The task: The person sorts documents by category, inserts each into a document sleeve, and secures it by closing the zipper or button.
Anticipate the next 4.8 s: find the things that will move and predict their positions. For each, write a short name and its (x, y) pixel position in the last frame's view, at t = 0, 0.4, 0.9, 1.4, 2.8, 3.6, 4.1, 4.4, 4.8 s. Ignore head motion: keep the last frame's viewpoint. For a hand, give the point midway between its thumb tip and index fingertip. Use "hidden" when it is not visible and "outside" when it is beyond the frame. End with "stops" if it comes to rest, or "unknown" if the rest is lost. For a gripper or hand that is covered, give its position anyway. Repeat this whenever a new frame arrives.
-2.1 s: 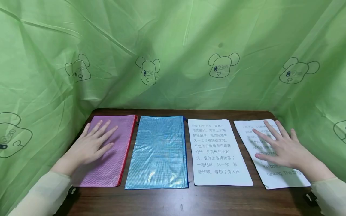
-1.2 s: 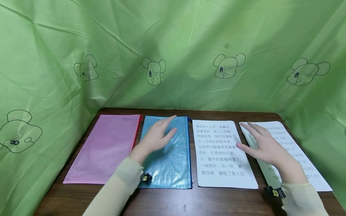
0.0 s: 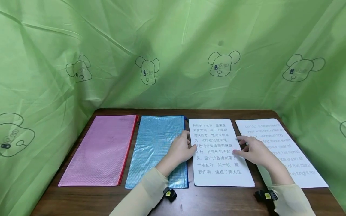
white papers with Chinese text: (219, 151) (219, 151) (218, 148) (214, 137) (223, 139) (223, 143) (222, 145) (222, 147) (222, 150)
left hand: (192, 139) (193, 140) (193, 138) (189, 128) (187, 144) (185, 149) (184, 149) (183, 148) (183, 147)
right hand: (235, 146) (235, 149) (233, 147) (233, 138) (241, 134) (241, 136) (240, 137) (239, 138) (238, 140)

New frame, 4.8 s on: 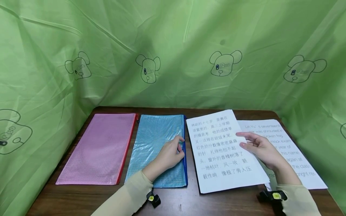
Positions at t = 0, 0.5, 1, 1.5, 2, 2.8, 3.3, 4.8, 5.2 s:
white papers with Chinese text: (222, 150) (223, 154) (220, 154) (214, 154) (213, 148) (204, 141) (193, 142) (171, 146) (166, 146)
right hand: (239, 140) (239, 142) (236, 142) (229, 142) (229, 137) (219, 128) (210, 131) (192, 139) (185, 138)

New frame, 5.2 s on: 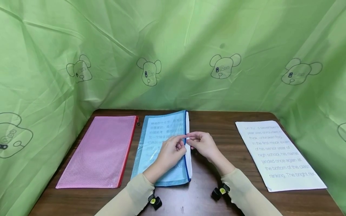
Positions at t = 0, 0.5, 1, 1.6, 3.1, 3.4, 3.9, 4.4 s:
left hand: (184, 143) (184, 142) (184, 141) (184, 142) (177, 111) (179, 113) (182, 117) (182, 118)
right hand: (186, 140) (184, 140) (185, 140) (185, 141) (193, 115) (194, 116) (188, 118) (188, 118)

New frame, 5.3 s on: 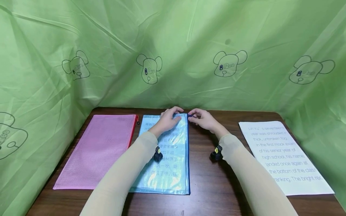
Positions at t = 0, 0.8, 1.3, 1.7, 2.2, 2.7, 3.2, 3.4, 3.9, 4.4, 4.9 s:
white papers with Chinese text: (165, 152) (164, 152) (165, 152) (165, 149) (164, 148) (165, 146) (168, 148) (170, 148) (173, 149) (169, 152) (169, 152)
blue mesh zipper pouch: (163, 152) (162, 152) (163, 152) (163, 148) (162, 147) (164, 146) (166, 147) (168, 147) (171, 149) (168, 151) (168, 151)
left hand: (181, 114) (180, 112) (182, 113) (178, 108) (174, 103) (173, 102) (179, 104) (182, 106) (187, 112) (191, 112) (219, 125)
right hand: (188, 117) (189, 113) (188, 115) (186, 128) (191, 159) (200, 180) (200, 176) (202, 170) (210, 161) (232, 146) (275, 142)

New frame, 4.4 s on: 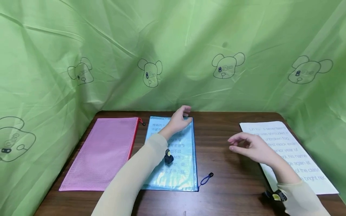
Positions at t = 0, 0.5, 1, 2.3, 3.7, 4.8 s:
white papers with English text: (285, 155) (285, 155) (285, 155) (250, 150) (242, 144) (229, 136)
left hand: (192, 114) (219, 125) (237, 138) (228, 142) (217, 134) (204, 125)
right hand: (232, 146) (276, 141) (301, 147) (268, 148) (258, 140) (250, 137)

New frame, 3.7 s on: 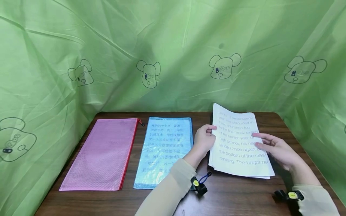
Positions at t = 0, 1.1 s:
white papers with English text: (238, 142) (225, 135)
left hand: (215, 133) (202, 125)
right hand: (255, 139) (247, 136)

